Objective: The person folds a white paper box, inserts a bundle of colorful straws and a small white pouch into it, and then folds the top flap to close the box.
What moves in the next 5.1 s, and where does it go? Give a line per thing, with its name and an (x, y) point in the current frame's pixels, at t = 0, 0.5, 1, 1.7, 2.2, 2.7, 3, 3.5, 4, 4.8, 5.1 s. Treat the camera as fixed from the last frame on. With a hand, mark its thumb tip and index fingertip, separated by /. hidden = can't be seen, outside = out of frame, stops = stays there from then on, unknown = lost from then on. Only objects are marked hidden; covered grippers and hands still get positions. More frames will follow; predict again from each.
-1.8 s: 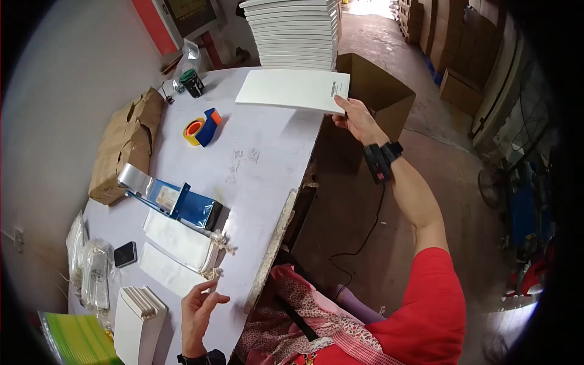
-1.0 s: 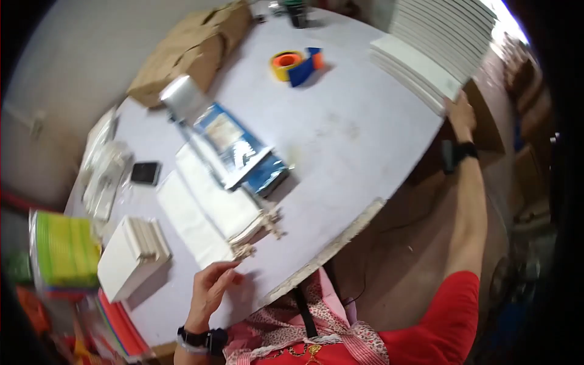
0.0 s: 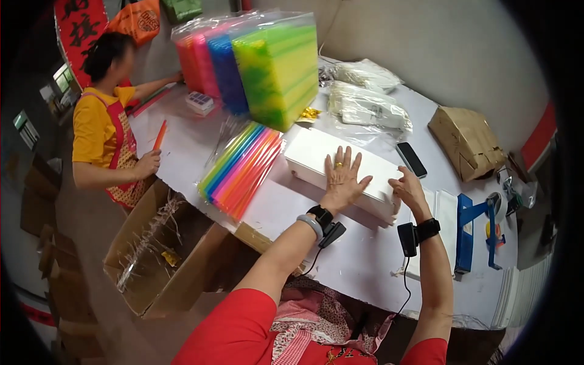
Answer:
white folding paper box: (339, 164) (356, 158) (343, 317) (358, 302) (354, 281) (353, 276) (348, 291) (423, 257) (424, 256) (423, 265) (424, 269)
right hand: (391, 179)/(398, 168) (403, 167)/(399, 159) (378, 323)/(375, 312) (402, 310)/(422, 295) (361, 283)/(384, 261) (362, 285)/(381, 265) (373, 300)/(392, 284) (449, 275)/(477, 254) (448, 267)/(472, 250) (455, 265)/(465, 256) (451, 271)/(462, 261)

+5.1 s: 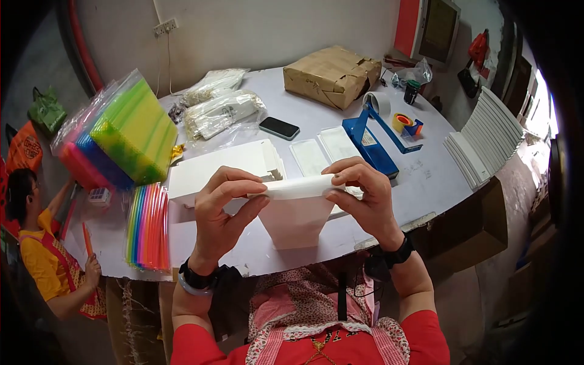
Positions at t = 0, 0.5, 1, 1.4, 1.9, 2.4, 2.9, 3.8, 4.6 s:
white folding paper box: (296, 210) (295, 209) (298, 207) (300, 204) (297, 198) (298, 198) (297, 198) (304, 207) (306, 205)
left hand: (267, 198)/(262, 185) (265, 192)/(268, 183) (270, 200)/(273, 191) (271, 184)/(272, 179) (270, 181)/(271, 175) (274, 187)/(272, 178) (275, 191)/(271, 179) (270, 208)/(264, 190) (253, 193)/(253, 184)
right hand: (327, 193)/(330, 178) (328, 179)/(326, 173) (331, 190)/(332, 182) (328, 177)/(331, 173) (327, 172)/(333, 168) (315, 176)/(335, 171) (321, 187)/(334, 175) (332, 197)/(334, 183) (404, 133)/(404, 141)

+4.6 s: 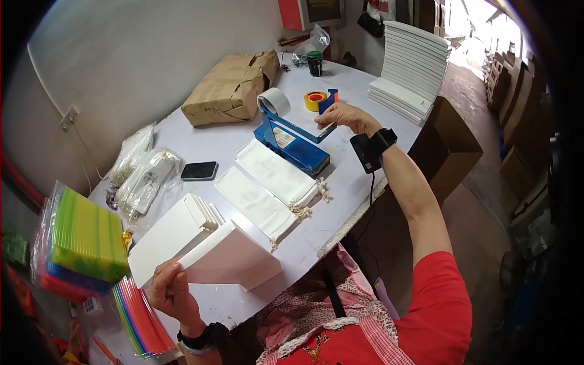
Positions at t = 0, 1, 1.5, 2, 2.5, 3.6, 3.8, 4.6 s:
white folding paper box: (233, 258) (238, 243) (240, 248) stops
clear sealing sticker: (324, 128) (276, 222) (189, 245) (194, 248) (200, 249) (202, 238) (204, 235) (207, 235)
left hand: (179, 274)/(176, 265) (182, 254)/(178, 248) (182, 254)/(180, 246) (197, 257)/(183, 251) (198, 261)/(185, 257) (194, 251)/(183, 247) stops
right hand: (313, 118)/(317, 125) (276, 225)/(283, 213) (206, 249)/(204, 233) (203, 242)/(202, 227) (213, 248)/(216, 232) (221, 245)/(229, 238) (223, 235)/(230, 228) (223, 232)/(232, 225)

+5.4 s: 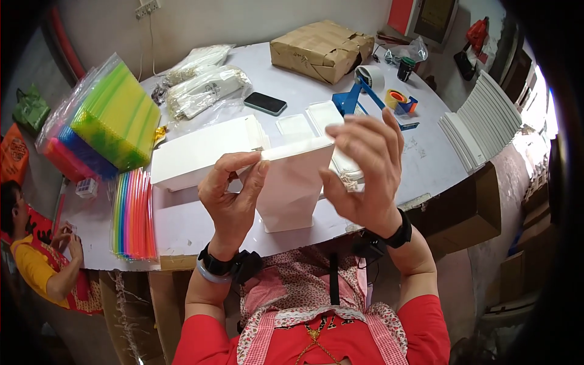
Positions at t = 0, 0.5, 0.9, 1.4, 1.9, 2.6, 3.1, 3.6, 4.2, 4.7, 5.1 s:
white folding paper box: (291, 184) (280, 198) (297, 195) (229, 226) (238, 226) (243, 221) stops
pack of colorful straws: (134, 215) (134, 215) (134, 215) (134, 215) (136, 216) (337, 187) (346, 230) (318, 187) (316, 226) (302, 236) (303, 225)
white drawstring pouch: (297, 130) (297, 130) (297, 130) (297, 130) (297, 130) (297, 130) (302, 160) (374, 125) (295, 222) (272, 225) (267, 221)
left hand: (263, 165)/(255, 158) (265, 173)/(249, 147) (283, 196)/(278, 179) (97, 219)/(113, 191) (119, 230)/(107, 224) (287, 168)/(284, 157) (279, 116)/(280, 114) (306, 127)/(303, 122) (288, 196)/(284, 191) (275, 208)/(270, 203) (271, 206)/(265, 198)
right hand: (314, 162)/(326, 133) (287, 176)/(275, 162) (322, 179)/(310, 159) (232, 262)/(215, 251) (224, 262)/(214, 249) (350, 206)/(341, 198) (370, 234)/(363, 231) (351, 199)/(347, 182) (331, 231)/(321, 221) (293, 226)/(306, 207) (283, 214)/(306, 209)

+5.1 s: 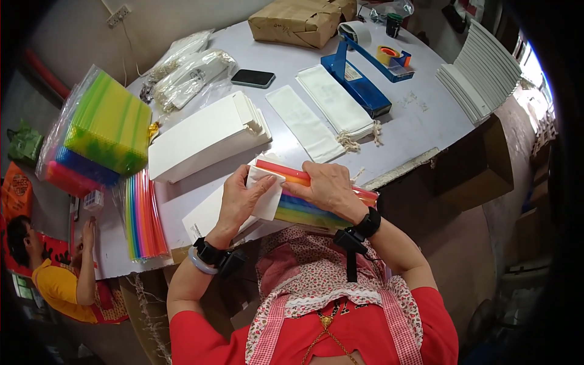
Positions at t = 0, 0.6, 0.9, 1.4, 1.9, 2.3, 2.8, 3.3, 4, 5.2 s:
white folding paper box: (210, 217) (244, 197) (244, 198) (244, 204) (238, 213) (230, 221) (189, 212) (155, 233) (167, 222) (156, 220)
pack of colorful straws: (310, 194) (337, 156) (337, 175) (340, 102) (274, 80) (241, 130) (194, 159) (182, 184) hidden hidden
white drawstring pouch: (266, 193) (293, 157) (300, 187) (309, 171) (344, 110) (298, 144) (207, 165) (146, 182) hidden (146, 199)
left hand: (272, 179)/(265, 172) (255, 230)/(241, 184) (255, 233)/(246, 189) (276, 185)/(277, 145) (261, 148)/(249, 102) (238, 159)/(223, 122) (158, 159)/(157, 142) (138, 188)/(138, 185) (184, 200)/(173, 190) (139, 219)/(126, 216)
right hand: (286, 185)/(310, 177) (308, 144)/(332, 139) (303, 172)/(326, 164) (258, 132)/(244, 99) (282, 72)/(265, 33) (214, 92)/(237, 94) (164, 141)/(195, 119) (180, 165)/(182, 148) (201, 175)/(212, 167) (189, 172)/(179, 174)

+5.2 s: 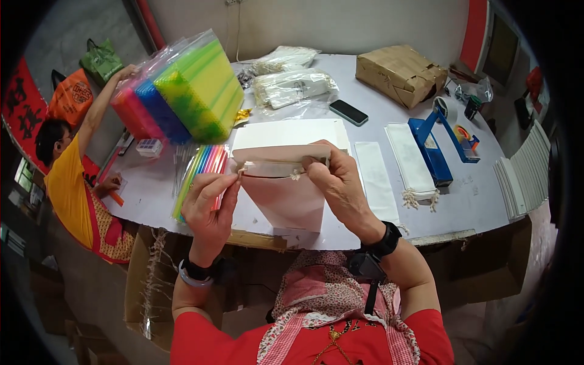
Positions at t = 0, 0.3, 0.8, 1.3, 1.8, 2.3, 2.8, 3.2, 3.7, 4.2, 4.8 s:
white folding paper box: (287, 190) (285, 193) (289, 191) (284, 192) (287, 187) (285, 191) (306, 183) (331, 170) (331, 169) stops
white drawstring pouch: (274, 169) (277, 172) (279, 169) (274, 172) (274, 168) (278, 169) (301, 163) (331, 154) (325, 154) stops
left hand: (239, 183)/(232, 174) (247, 175)/(246, 168) (258, 178)/(248, 167) (251, 178)/(242, 168) (240, 176)/(232, 171) (247, 169)/(242, 163) (274, 163)/(261, 152) (306, 161)/(304, 149) (285, 165)/(285, 158) (297, 162)/(299, 157) (306, 157)/(297, 146)
right hand: (310, 166)/(300, 164) (310, 169)/(300, 167) (302, 163)/(300, 164) (309, 171)/(304, 169) (311, 168)/(306, 166) (309, 166)/(309, 166) (330, 152)/(330, 152) (354, 147)/(354, 148) (351, 148)/(351, 148) (351, 147)/(350, 146) (350, 145)/(348, 144)

